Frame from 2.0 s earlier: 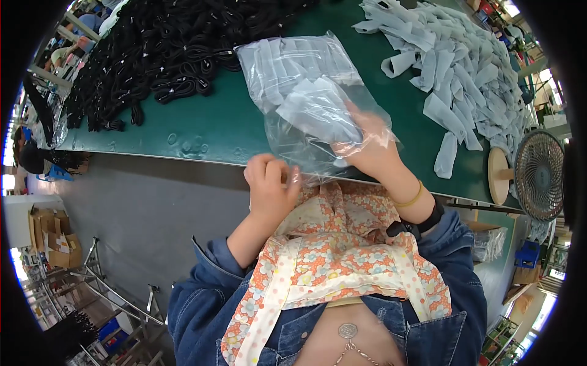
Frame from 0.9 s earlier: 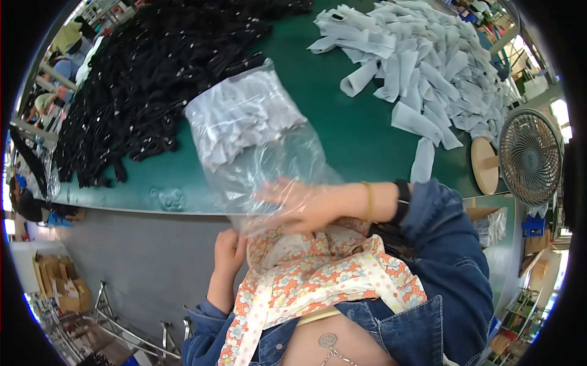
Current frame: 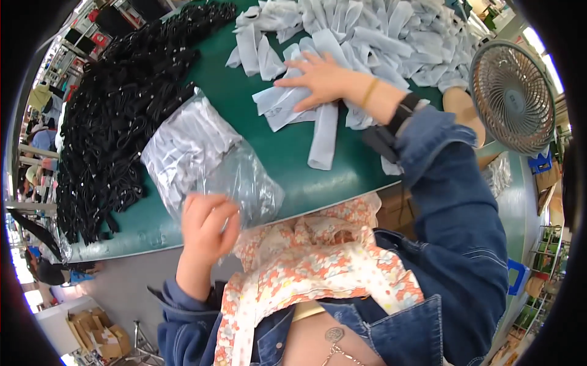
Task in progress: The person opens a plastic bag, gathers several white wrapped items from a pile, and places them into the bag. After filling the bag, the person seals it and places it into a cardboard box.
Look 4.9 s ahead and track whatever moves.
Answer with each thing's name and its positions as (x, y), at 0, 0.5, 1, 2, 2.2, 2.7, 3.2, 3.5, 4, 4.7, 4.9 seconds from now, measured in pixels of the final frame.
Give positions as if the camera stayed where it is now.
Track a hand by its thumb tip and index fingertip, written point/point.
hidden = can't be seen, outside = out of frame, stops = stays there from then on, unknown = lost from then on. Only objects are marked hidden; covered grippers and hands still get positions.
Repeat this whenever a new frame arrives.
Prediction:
bunch of white wrapped items: (283, 102) (290, 91) (299, 152) (304, 152) (305, 151) (306, 146) (307, 148) (308, 150) (309, 145) (318, 151) (302, 158)
white wrapped item: (324, 135) (327, 131) (346, 159) hidden hidden hidden hidden hidden hidden hidden hidden
white wrapped item: hidden (396, 147) (396, 147) (396, 147) (385, 140) (322, 174) hidden hidden hidden hidden hidden
white wrapped item: hidden (381, 107) (381, 107) (381, 107) (381, 107) (381, 107) (358, 144) (356, 154) (334, 167) hidden hidden
left hand: (230, 215)/(231, 208) (280, 117)/(271, 109) (283, 149)/(280, 136) (314, 173)/(297, 151) (312, 172)/(298, 148) (312, 174)/(307, 148) (315, 176)/(319, 155) (316, 177)/(320, 155) (318, 179)/(324, 153) (310, 176)/(315, 150) (286, 178)/(287, 160)
right hand: (295, 107)/(278, 80) (331, 156)/(334, 131) (338, 136)/(338, 120) (318, 166)/(314, 156) (366, 151)/(370, 136) (328, 174)/(323, 149) (382, 150)/(367, 133) (379, 143)/(368, 131) (333, 158)/(340, 150) (347, 155)/(350, 132) (318, 175)/(325, 136)

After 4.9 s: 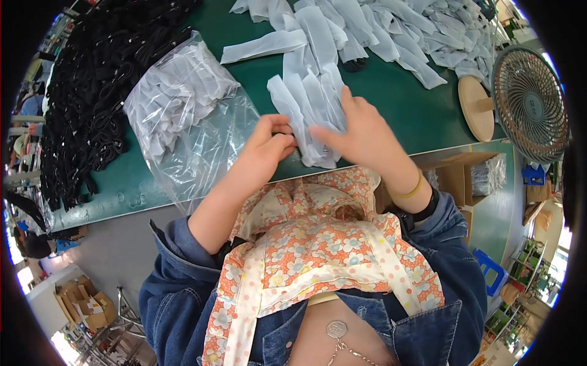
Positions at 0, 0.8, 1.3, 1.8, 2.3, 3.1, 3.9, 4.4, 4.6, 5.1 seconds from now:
clear plastic bag: (191, 117) (194, 134) (179, 125) (152, 117) (215, 106) (202, 116) stops
bunch of white wrapped items: (310, 114) (357, 81) (238, 84) (209, 45) hidden hidden hidden hidden hidden hidden
bunch of white wrapped items: hidden hidden hidden hidden (272, 33) (312, 121) (322, 98) (319, 101) (320, 97) (312, 89)
left hand: (291, 133)/(293, 114) (224, 182)/(211, 164) (241, 150)/(238, 148) (242, 156)/(232, 136) (225, 70)/(217, 46) (300, 39)/(317, 33) (322, 124)/(299, 94) (322, 116)/(301, 92) (323, 120)/(300, 92) (330, 124)/(300, 79)
right hand: (325, 136)/(337, 97) (369, 121)/(361, 78) (246, 122)/(254, 76) (192, 66)/(192, 30) (291, 36)/(284, 34) (347, 121)/(333, 106) (333, 116)/(332, 91) (326, 102)/(329, 94) (320, 97)/(331, 99) (380, 98)/(384, 83)

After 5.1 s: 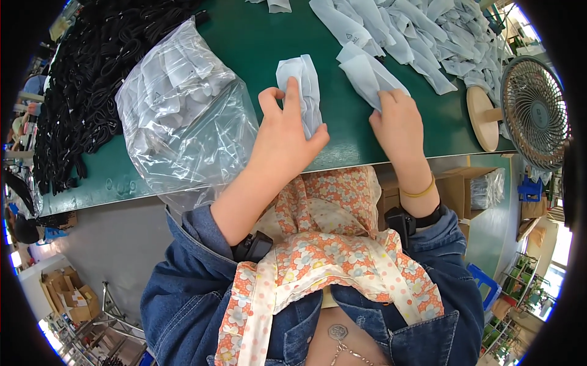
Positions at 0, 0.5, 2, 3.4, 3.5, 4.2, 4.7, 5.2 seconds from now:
clear plastic bag: (186, 112) (186, 112) (186, 112) (198, 102) (201, 104) (276, 47) (255, 59) (256, 56)
bunch of white wrapped items: (301, 93) (306, 92) (300, 102) (195, 140) (182, 147) (252, 66) (215, 80) (248, 77)
left hand: (317, 132)/(289, 83) (312, 134)/(318, 100) (285, 129)/(276, 103) (177, 143)/(157, 122) (150, 111)/(137, 108) (249, 96)/(218, 72) (230, 156)/(225, 161) (222, 132)/(216, 128)
right hand: (374, 108)/(379, 93) (372, 92)/(371, 76) (318, 110)/(329, 88) (214, 160)/(214, 115) (215, 169)/(216, 121) (263, 96)/(292, 51) (216, 111)/(242, 59) (375, 56)/(375, 53)

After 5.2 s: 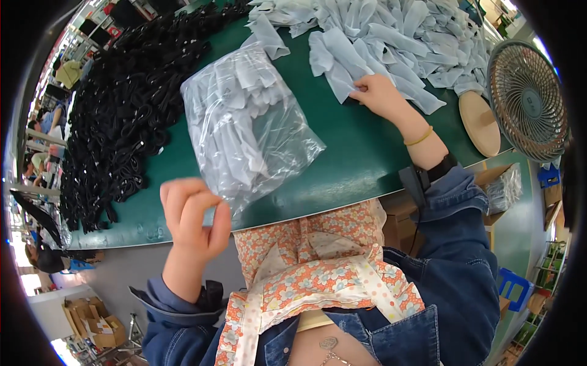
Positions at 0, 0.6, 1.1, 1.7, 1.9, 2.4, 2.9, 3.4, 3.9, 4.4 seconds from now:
bunch of white wrapped items: hidden (306, 63) (328, 131) (339, 135) (334, 136) (336, 128) (336, 131) (348, 133) (346, 134) (342, 140)
white wrapped item: (343, 81) (411, 110) (377, 126) hidden hidden hidden hidden hidden hidden hidden
white wrapped item: hidden hidden hidden hidden hidden (373, 88) (392, 123) (357, 119) hidden hidden
white wrapped item: hidden hidden (413, 98) (413, 98) (413, 98) (413, 98) (413, 98) (413, 98) (406, 128) (357, 121)
left hand: (221, 198)/(214, 197) (313, 50)/(295, 50) (338, 132)/(319, 119) (343, 147)/(329, 120) (340, 153)/(338, 127) (345, 154)/(349, 129) (344, 156)/(352, 132) (352, 163)/(371, 140) (353, 162)/(368, 140) (325, 171)/(324, 148)
right hand: (360, 92)/(360, 88) (420, 81)/(425, 93) (382, 116)/(390, 114) (350, 145)/(347, 135) (352, 118)/(345, 113) (367, 143)/(362, 123) (408, 127)/(406, 111) (357, 105)/(362, 98) (412, 121)/(405, 103) (350, 145)/(362, 109)

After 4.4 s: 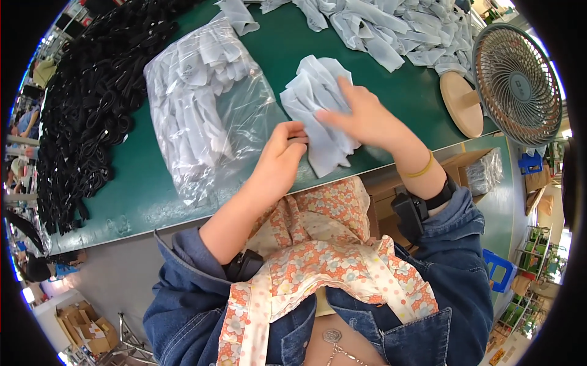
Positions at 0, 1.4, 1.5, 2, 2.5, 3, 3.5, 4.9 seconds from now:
clear plastic bag: (209, 110) (199, 101) (205, 99) (205, 96) (213, 101) (211, 95) (211, 86) (214, 94)
bunch of white wrapped items: (321, 112) (249, 105) (254, 101) (246, 93) hidden hidden hidden hidden
left hand: (303, 144)/(302, 120) (208, 144)/(201, 135) (228, 159)/(225, 150) (238, 131)/(226, 112) (294, 142)/(270, 96) (285, 150)/(251, 92) (285, 163)/(264, 98) (307, 98)/(309, 89)
right hand: (330, 117)/(343, 81) (261, 129)/(268, 80) (258, 122)/(270, 76) (264, 116)/(279, 84) (292, 107)/(299, 109) (309, 78)/(312, 75) (244, 8)/outside (380, 96)/(382, 73)

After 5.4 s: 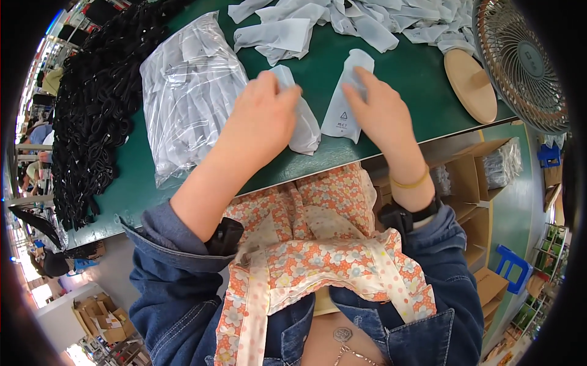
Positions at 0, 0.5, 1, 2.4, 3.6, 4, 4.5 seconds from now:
bunch of white wrapped items: (298, 112) (317, 96) (309, 90) (321, 89) (327, 86) (321, 87) (339, 91)
white wrapped item: (348, 99) (330, 104) hidden hidden hidden hidden hidden
left hand: (298, 116)/(295, 100) (307, 111)/(292, 88) (330, 123)/(320, 102) (334, 133)/(343, 103) (331, 125)/(344, 98) (333, 133)/(345, 102) (328, 124)/(331, 89)
right hand: (354, 95)/(359, 74) (320, 109)/(333, 95) (332, 108)/(322, 98) (355, 88)/(350, 84) (364, 98)/(362, 87) (334, 35)/(345, 29) (365, 112)/(370, 89)

